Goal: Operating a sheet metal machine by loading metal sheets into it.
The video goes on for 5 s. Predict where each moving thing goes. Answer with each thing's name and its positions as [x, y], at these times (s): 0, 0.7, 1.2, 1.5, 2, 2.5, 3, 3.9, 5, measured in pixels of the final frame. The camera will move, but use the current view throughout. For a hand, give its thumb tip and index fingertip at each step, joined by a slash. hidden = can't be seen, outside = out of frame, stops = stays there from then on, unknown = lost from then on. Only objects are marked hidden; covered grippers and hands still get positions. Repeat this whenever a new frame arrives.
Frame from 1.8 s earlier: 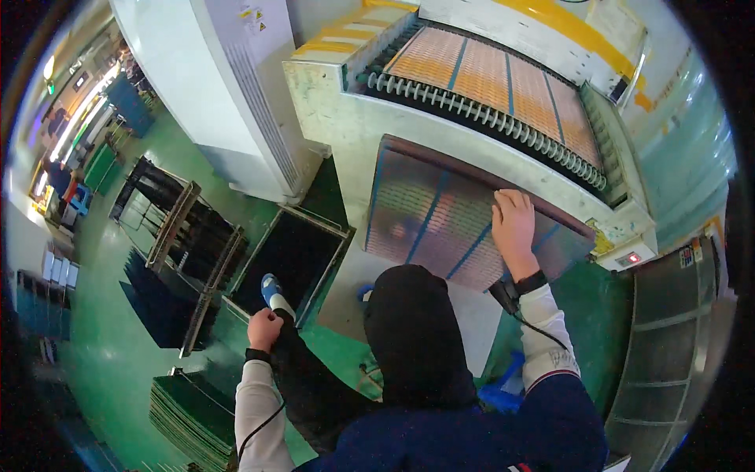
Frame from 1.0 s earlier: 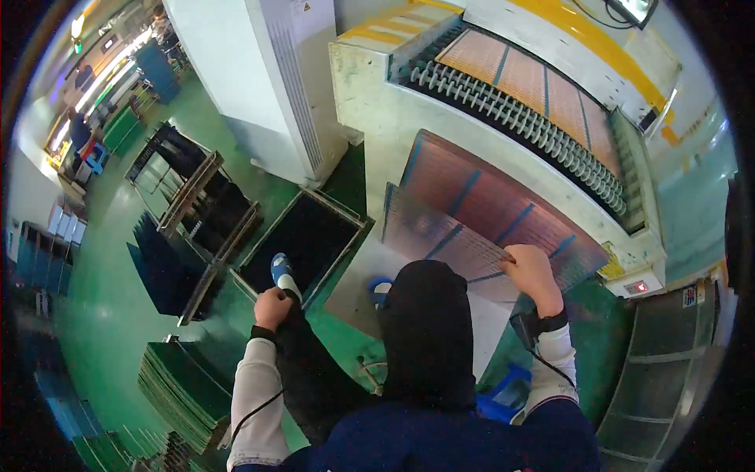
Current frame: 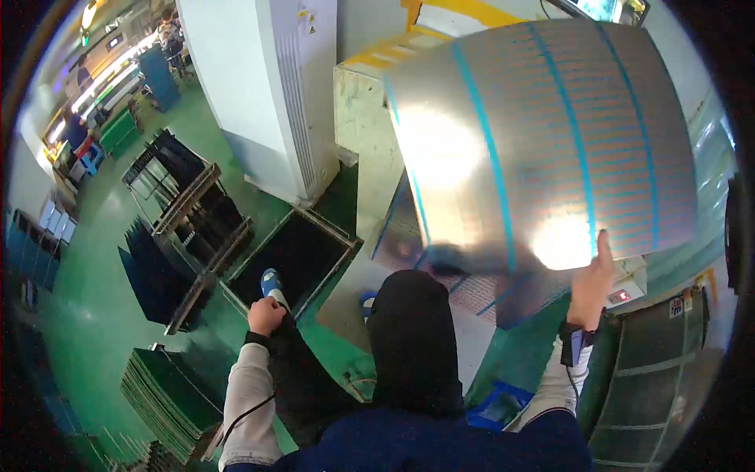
copper sheet with blue stripes: [537, 147] [490, 179] [497, 168] [496, 160] [499, 153] [524, 99] stops
copper sheet with blue stripes: [464, 248] [464, 248] [464, 248] [464, 248] [464, 248] [464, 248] [464, 248] [464, 248] [461, 264]
right hand: [587, 243]/[592, 232] [523, 247]/[518, 248] [524, 228]/[517, 229] [527, 222]/[519, 219] [529, 212]/[520, 210] [503, 220]/[510, 208] [499, 236]/[506, 213] [567, 283]/[574, 276] [502, 278]/[509, 276]

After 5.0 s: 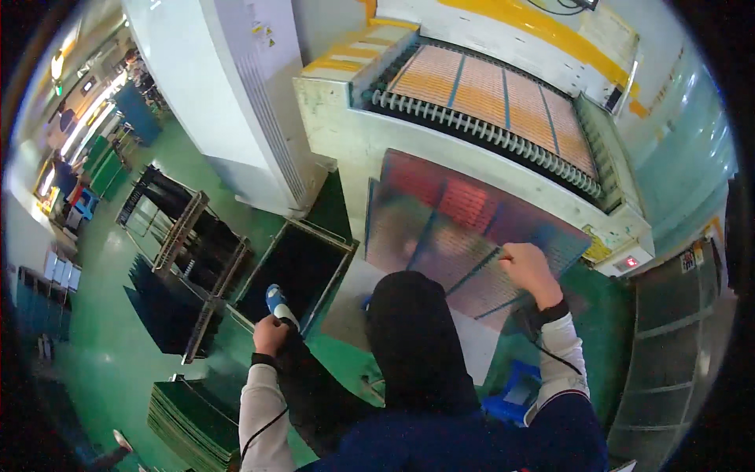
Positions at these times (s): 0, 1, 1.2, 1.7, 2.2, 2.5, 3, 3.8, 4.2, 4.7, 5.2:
copper sheet with blue stripes: [460, 254] [491, 128] [472, 169] [466, 174] [478, 157] [482, 152] [482, 145] [490, 132] [490, 109] stops
right hand: [503, 264]/[509, 261] [542, 235]/[538, 226] [519, 252]/[511, 251] [502, 252]/[490, 253] [518, 235]/[507, 235] [524, 227]/[511, 230] [522, 211]/[510, 215] [531, 220]/[526, 218] [570, 268]/[577, 261] [567, 262]/[574, 259] [575, 266]/[577, 264]

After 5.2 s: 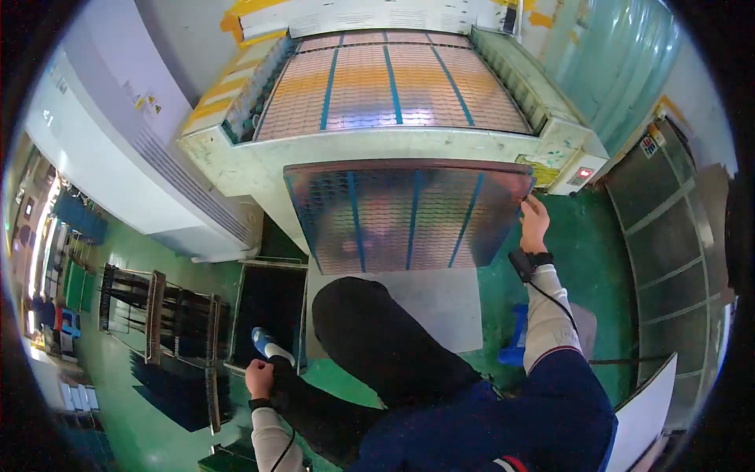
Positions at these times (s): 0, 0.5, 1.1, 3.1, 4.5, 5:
copper sheet with blue stripes: hidden hidden hidden [309, 278] [384, 61] [363, 126]
copper sheet with blue stripes: [392, 216] [392, 216] [392, 216] [335, 287] [400, 278] [401, 278]
left hand: [267, 366]/[264, 368] [267, 366]/[265, 368] [268, 366]/[265, 368] [263, 282]/[250, 271] [262, 285]/[267, 291] [261, 284]/[266, 291]
right hand: [524, 198]/[526, 194] [539, 180]/[533, 201] [538, 183]/[535, 193] [401, 252]/[421, 255] [511, 122]/[506, 129] [447, 153]/[443, 157]

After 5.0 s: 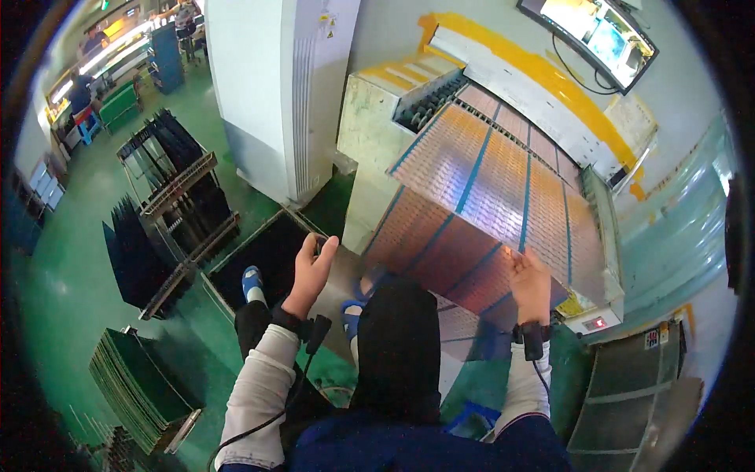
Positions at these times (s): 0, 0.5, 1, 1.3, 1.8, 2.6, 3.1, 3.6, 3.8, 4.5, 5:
copper sheet with blue stripes: [498, 189] [496, 178] [497, 171] [499, 168] [510, 127] stops
copper sheet with blue stripes: [440, 313] [436, 310] [426, 292] [423, 292] [424, 289] [418, 283] [401, 275] [405, 263] [402, 261] stops
left hand: [334, 239]/[329, 247] [336, 236]/[332, 243] [342, 230]/[336, 240] [343, 229]/[336, 238] [343, 228]/[336, 237] [288, 265]/[284, 264] [268, 297]/[259, 304] [267, 296]/[259, 303] [266, 294]/[258, 301] [267, 297]/[259, 300] [261, 294]/[257, 300]
right hand: [532, 247]/[526, 248] [519, 232]/[513, 229] [518, 219]/[512, 220] [519, 218]/[513, 218] [497, 230]/[488, 229] [442, 285]/[448, 283] [452, 278]/[462, 275] [456, 267]/[466, 265] [454, 266]/[464, 264] [450, 276]/[459, 271] [453, 273]/[462, 267]

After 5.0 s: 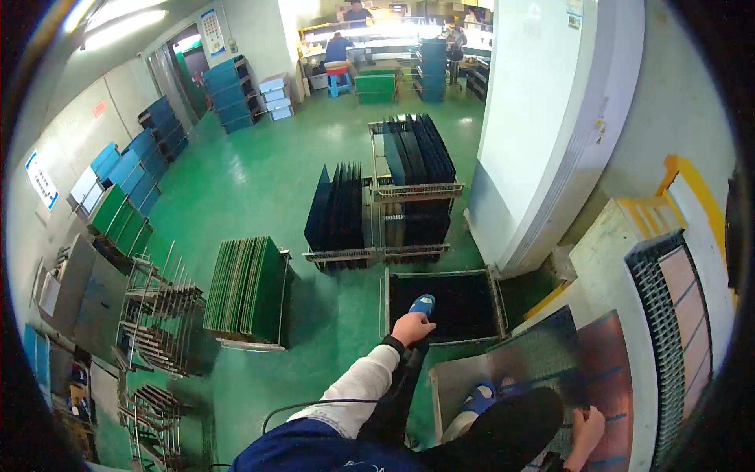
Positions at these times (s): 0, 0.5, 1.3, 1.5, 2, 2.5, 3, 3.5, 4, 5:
copper sheet with blue stripes: [549, 378] [543, 382] [680, 334] [674, 356] [667, 362] [670, 354] [673, 348] [686, 339] stops
copper sheet with blue stripes: [605, 375] [605, 375] [605, 375] [605, 375] [605, 375] [605, 375] [605, 375] [605, 375] [605, 375] [607, 421]
right hand: [578, 415]/[587, 415] [569, 420]/[576, 422] [640, 432]/[642, 425] [634, 431]/[631, 429] [641, 419]/[636, 419] [643, 414]/[642, 409] [648, 406]/[645, 404] [648, 409]/[641, 406] outside outside

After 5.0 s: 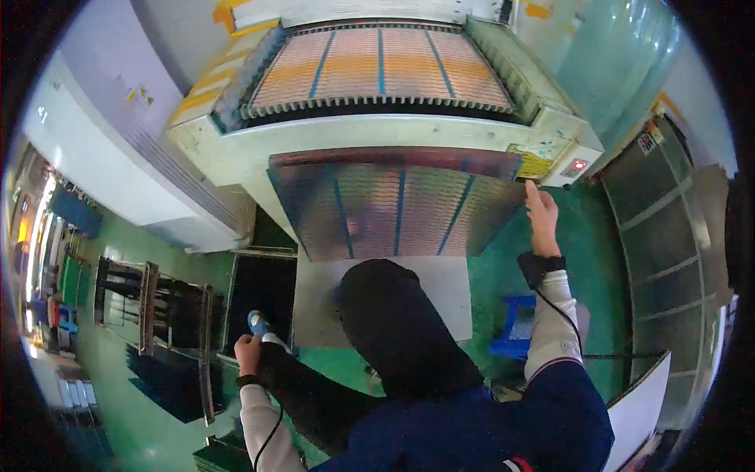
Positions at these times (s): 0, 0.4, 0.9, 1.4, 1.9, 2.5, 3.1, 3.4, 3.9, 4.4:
copper sheet with blue stripes: hidden hidden hidden hidden [340, 257] [335, 246] [353, 231] [334, 172] [348, 73] [354, 100]
copper sheet with blue stripes: [377, 212] [382, 247] [386, 247] [368, 255] [351, 275] [356, 268] [372, 259] [364, 263] [374, 262] [372, 261]
left hand: [258, 334]/[255, 343] [258, 266]/[255, 259] [254, 242]/[264, 241] [252, 244]/[255, 236] [256, 261]/[243, 249] [257, 263]/[247, 252] [259, 265]/[263, 265] stops
right hand: [531, 185]/[530, 196] [547, 220]/[543, 228] [545, 228]/[539, 236] [513, 229]/[518, 232] [423, 248]/[429, 249] [418, 232]/[421, 232] [392, 235]/[406, 227] [424, 168]/[447, 174] [454, 120]/[450, 115] [423, 135]/[420, 138]

